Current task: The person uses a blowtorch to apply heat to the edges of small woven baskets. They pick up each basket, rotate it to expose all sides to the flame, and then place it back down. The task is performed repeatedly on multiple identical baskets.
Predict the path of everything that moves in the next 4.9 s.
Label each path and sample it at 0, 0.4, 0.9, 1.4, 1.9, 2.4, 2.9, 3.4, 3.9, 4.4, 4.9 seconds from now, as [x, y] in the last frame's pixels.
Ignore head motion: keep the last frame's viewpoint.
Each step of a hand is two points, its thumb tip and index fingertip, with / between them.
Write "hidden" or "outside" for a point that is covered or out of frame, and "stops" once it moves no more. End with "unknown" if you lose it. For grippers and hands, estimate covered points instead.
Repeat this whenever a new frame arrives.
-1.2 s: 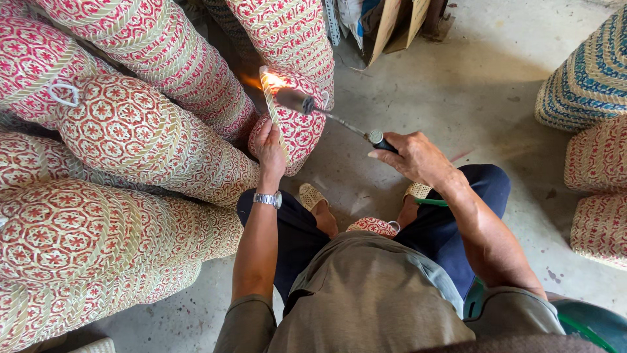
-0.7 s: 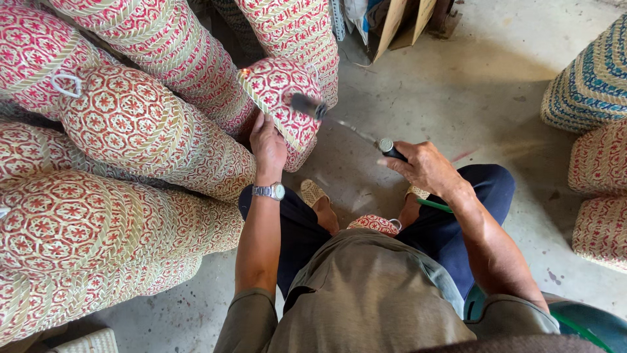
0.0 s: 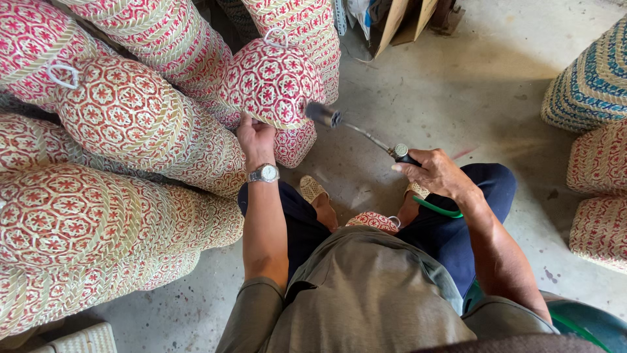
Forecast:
gas blowtorch with green hose: [377, 143] [392, 133] [408, 123] [407, 114] [381, 123] [396, 146] [445, 74] [444, 57] [439, 54] [427, 52] [398, 81]
small red-patterned woven basket with white loop: [272, 83] [272, 83] [269, 81] [283, 98] [295, 105] [276, 96] [258, 99] [261, 103] [264, 110] [261, 104] [263, 116]
left hand: [240, 113]/[247, 106] [234, 116]/[242, 111] [214, 104]/[220, 94] [235, 101]/[235, 94] [262, 100]/[264, 95] [236, 118]/[240, 108] [231, 125]/[234, 116] [239, 124]/[240, 116] [241, 129]/[235, 136] [272, 139]/[248, 120] [331, 143]/[325, 138]
right hand: [396, 169]/[406, 167] [409, 160]/[421, 168] [427, 151]/[438, 166] [425, 144]/[437, 159] [404, 151]/[410, 154] [416, 164]/[433, 176] [443, 106]/[446, 119] [440, 88]/[439, 94] [433, 84]/[431, 90] [421, 82]/[419, 90] [393, 116]/[395, 118]

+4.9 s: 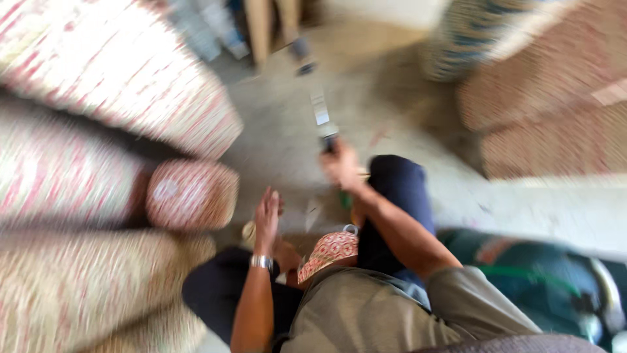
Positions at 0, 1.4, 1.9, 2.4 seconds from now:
gas blowtorch with green hose: [320, 113] [299, 184] [304, 173] [302, 169]
left hand: [273, 194]/[266, 185] [320, 196]/[322, 196] [321, 193]/[324, 191] [320, 190]/[323, 187]

